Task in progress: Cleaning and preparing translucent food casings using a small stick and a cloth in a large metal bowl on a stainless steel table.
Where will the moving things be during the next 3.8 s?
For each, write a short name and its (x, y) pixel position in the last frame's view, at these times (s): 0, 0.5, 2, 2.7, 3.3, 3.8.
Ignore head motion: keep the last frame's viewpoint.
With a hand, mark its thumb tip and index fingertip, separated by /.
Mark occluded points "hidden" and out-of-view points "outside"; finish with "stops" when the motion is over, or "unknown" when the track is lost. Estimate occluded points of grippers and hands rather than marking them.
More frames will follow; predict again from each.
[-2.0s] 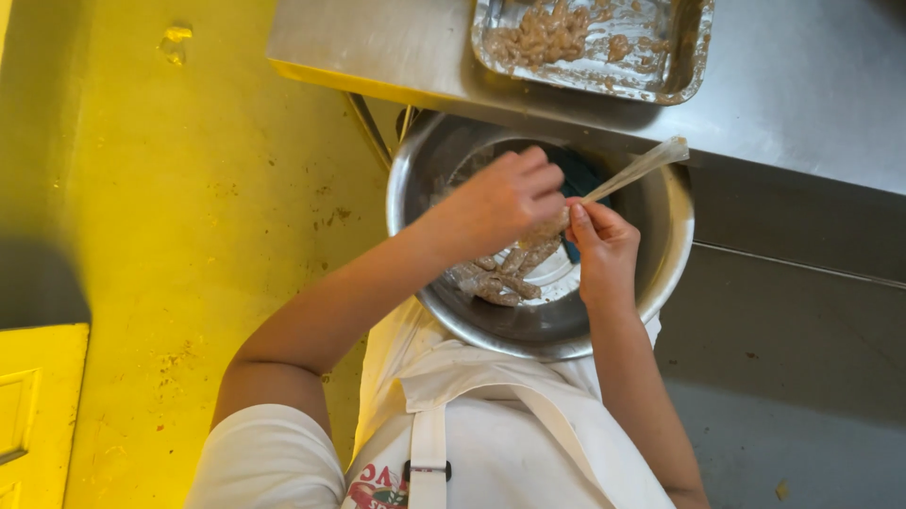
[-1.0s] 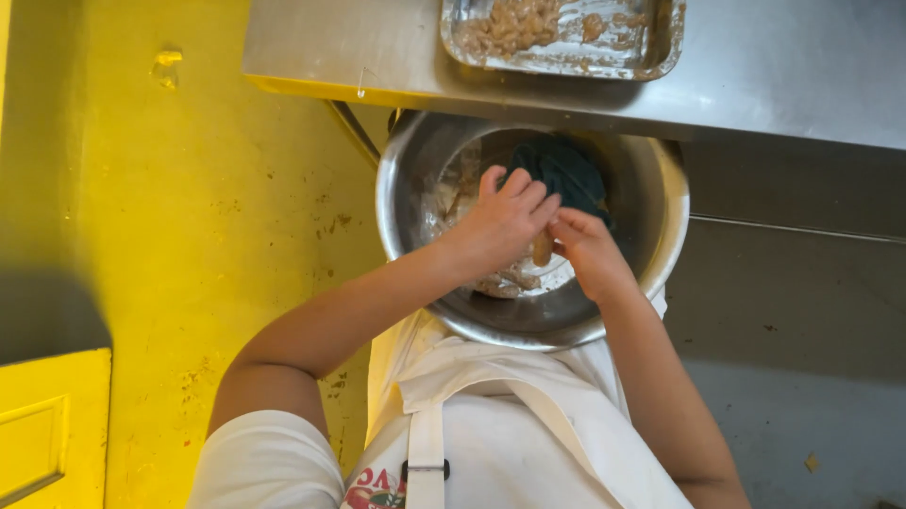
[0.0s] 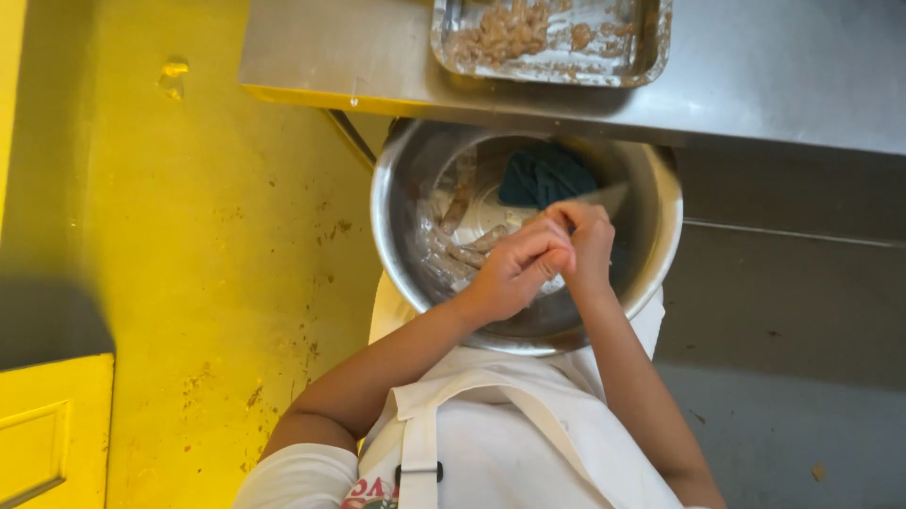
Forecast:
dark teal cloth: (546, 177) (546, 177) (546, 177) (551, 179) (595, 216) (594, 221)
small sausage in translucent casing: (555, 223) (554, 209) (540, 275) (586, 278) (600, 258) (610, 262)
left hand: (567, 244)/(574, 257) (564, 235)/(569, 246) (543, 262)/(544, 254) (576, 223)/(582, 220) (593, 217)/(601, 203) (597, 207)/(610, 188)
right hand: (545, 231)/(552, 223) (584, 211)/(577, 211) (554, 259)/(565, 251) (604, 246)/(593, 245) (599, 238)/(589, 238) (605, 236)/(597, 238)

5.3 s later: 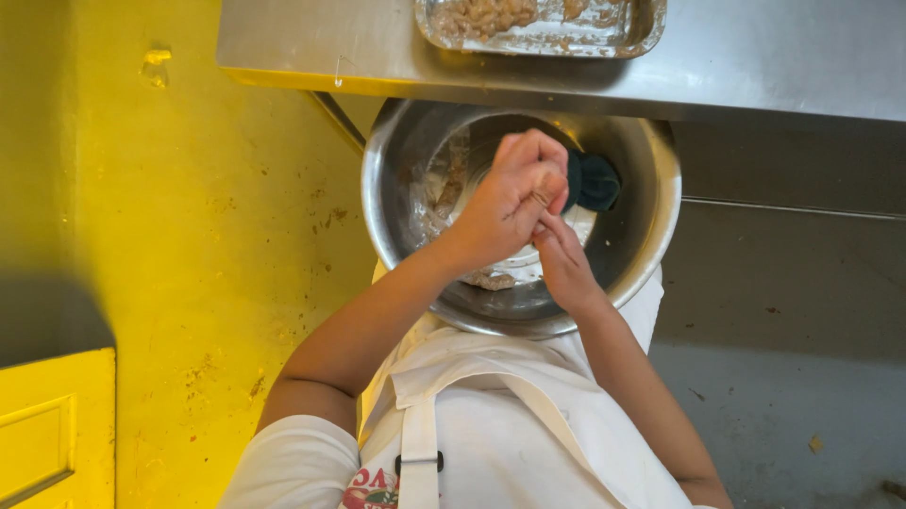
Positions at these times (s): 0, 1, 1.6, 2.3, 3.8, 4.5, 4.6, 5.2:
dark teal cloth: (592, 181) (592, 181) (592, 181) (592, 181) (592, 181) (592, 181) (592, 181) (592, 214)
small thin metal pin: (337, 73) (420, 122) (397, 76) (370, 19) stops
small sausage in translucent casing: (541, 212) (520, 219) (529, 222) (545, 231) (536, 247) (545, 257) (555, 253) (602, 252)
left hand: (563, 185)/(558, 216) (411, 118)/(426, 109) (435, 87)/(468, 68) (530, 227)/(531, 216) (533, 243)/(535, 240) (538, 254)/(535, 253) (555, 243)/(551, 244) (592, 241)/(595, 211)
right hand: (533, 229)/(513, 219) (542, 195)/(533, 196) (556, 192)/(546, 198) (557, 234)/(556, 238) (542, 243)/(541, 238) (545, 257)/(539, 249) (555, 255)/(550, 248) (603, 240)/(596, 240)

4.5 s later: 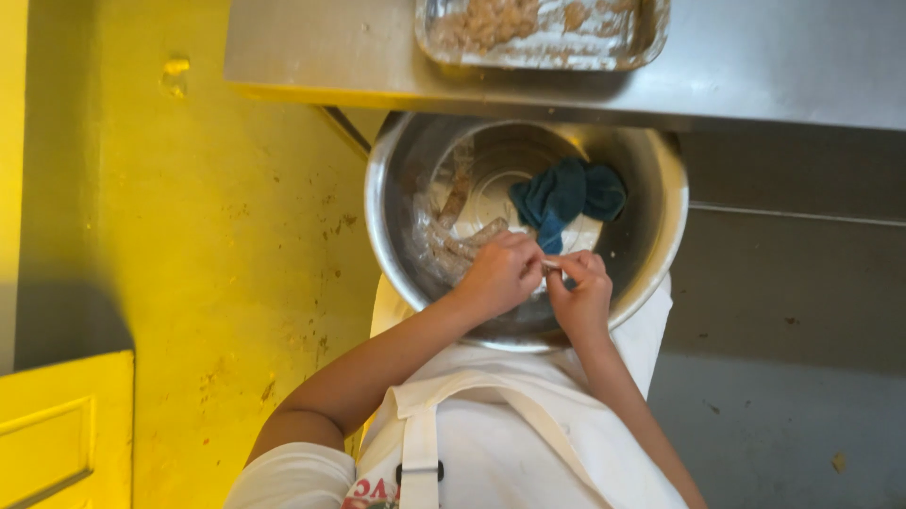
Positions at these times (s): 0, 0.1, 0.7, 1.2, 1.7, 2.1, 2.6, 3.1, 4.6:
dark teal cloth: (566, 195) (566, 195) (595, 224) (595, 222) (564, 193) stops
small sausage in translucent casing: (549, 267) (560, 264) (608, 263) (627, 242) hidden hidden hidden hidden hidden
small sausage in translucent casing: (454, 201) (454, 201) (454, 201) (454, 201) (454, 201) (475, 227) (508, 247) (528, 262) (523, 198)
left hand: (542, 264)/(539, 264) (559, 254)/(555, 254) (597, 252)/(601, 221) (620, 208)/(617, 178) unknown
right hand: (549, 267)/(543, 259) (560, 265)/(555, 258) (609, 250)/(603, 250) (637, 228)/(627, 226) (500, 236)/(496, 226) (519, 226)/(514, 230) (537, 203)/(527, 206) (535, 229)/(523, 238) (562, 192)/(556, 192)

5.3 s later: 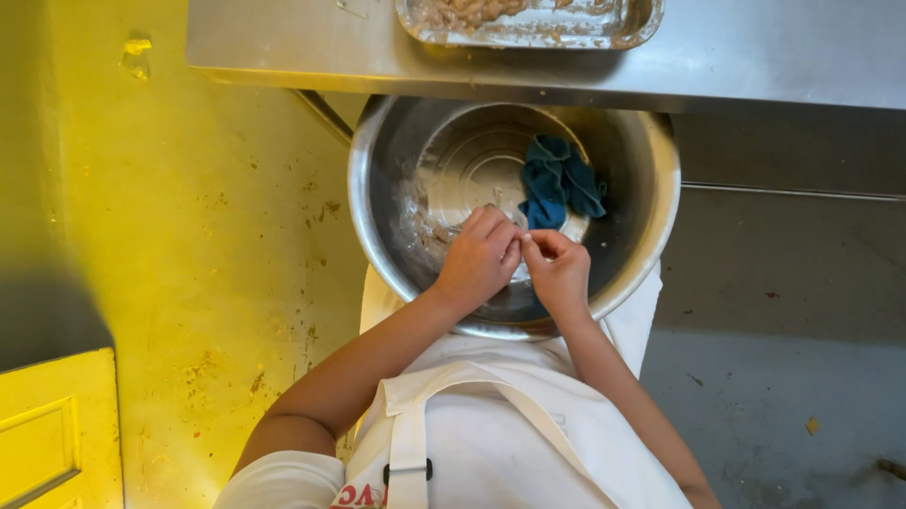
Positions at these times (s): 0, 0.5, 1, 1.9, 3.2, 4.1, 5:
dark teal cloth: (559, 180) (559, 180) (559, 180) (589, 201) (555, 180) stops
small sausage in translucent casing: (515, 254) (518, 253) (586, 258) (617, 219) hidden hidden hidden
small sausage in translucent casing: hidden hidden hidden hidden (547, 231) (513, 243) (526, 216)
left hand: (518, 238)/(517, 240) (523, 248)/(525, 240) (574, 210)/(578, 199) (604, 192)/(592, 166) (566, 192)/(579, 200) (385, 55)/(368, 16) (460, 89)/(457, 94)
right hand: (527, 239)/(524, 234) (529, 243)/(536, 233) (602, 230)/(589, 228) (630, 199)/(618, 196) (538, 232)/(533, 220) (517, 241)/(506, 242) (547, 197)/(541, 192)

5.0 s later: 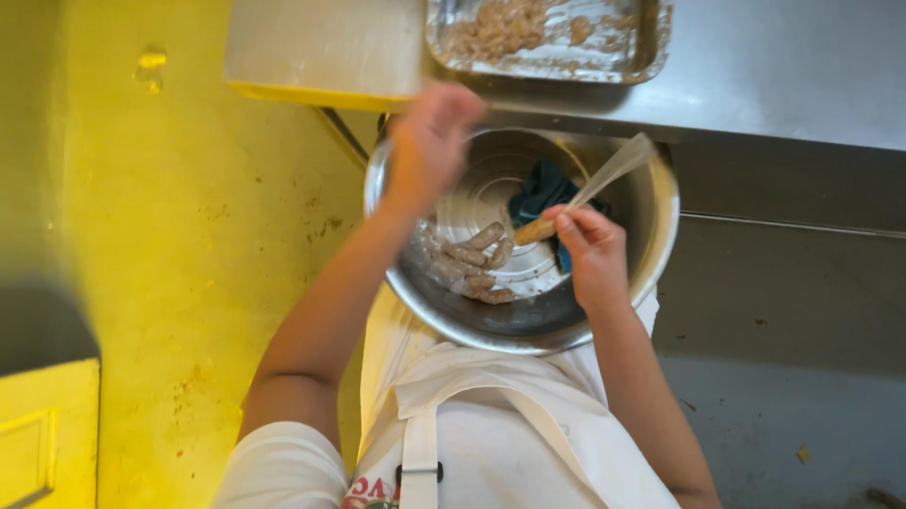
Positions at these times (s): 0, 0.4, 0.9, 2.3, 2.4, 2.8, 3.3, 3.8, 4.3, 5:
dark teal cloth: (549, 195) (549, 195) (549, 195) (549, 195) (549, 195) (549, 195) (576, 274) (619, 192) (569, 178) (569, 178)
small sausage in translucent casing: (535, 230) (549, 247) (538, 272) (534, 277) (535, 277) (591, 274) (583, 293) (621, 240) hidden hidden
small sausage in translucent casing: hidden hidden hidden hidden hidden hidden hidden hidden (494, 256) (556, 234)
left hand: (480, 109)/(477, 114) (454, 119)/(450, 102) (527, 229)/(531, 244) (541, 271)/(544, 266) (543, 267)/(546, 264) (594, 215)/(600, 209) (588, 245)/(592, 221) (607, 190)/(628, 168) unknown
right hand: (555, 212)/(550, 208) (550, 228)/(543, 238) (554, 235)/(549, 234) (545, 271)/(549, 264) (547, 271)/(549, 263) (600, 247)/(590, 244) (596, 242)/(591, 243) (635, 224)/(622, 220) (490, 270)/(488, 259) (562, 222)/(546, 208)

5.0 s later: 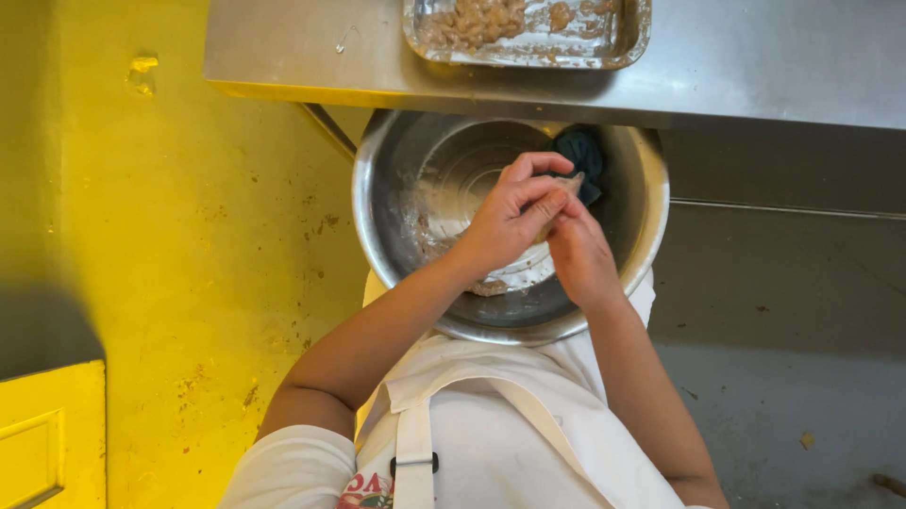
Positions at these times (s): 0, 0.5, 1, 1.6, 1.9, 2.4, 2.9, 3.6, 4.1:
small thin metal pin: (340, 47) (340, 47) hidden hidden hidden hidden (506, 225) (373, 32) (373, 32)
small sausage in translucent casing: (546, 226) (502, 228) (511, 252) (535, 223) (540, 217) (543, 223) (544, 227) (532, 236) (541, 205)
left hand: (562, 195)/(573, 208) (492, 155)/(501, 171) (373, 53)/(367, 49) (384, 97)/(383, 98) (485, 144)/(488, 143) (551, 203)/(553, 195) (544, 206)/(553, 202) (542, 210)/(535, 183) (567, 248)/(572, 250)
right hand: (553, 214)/(536, 200) (528, 227)/(516, 240) (515, 248)/(502, 250) (549, 215)/(545, 213) (577, 200)/(572, 196) (573, 203)/(569, 197) (567, 205)/(561, 200) (540, 228)/(532, 233) (565, 210)/(560, 206)

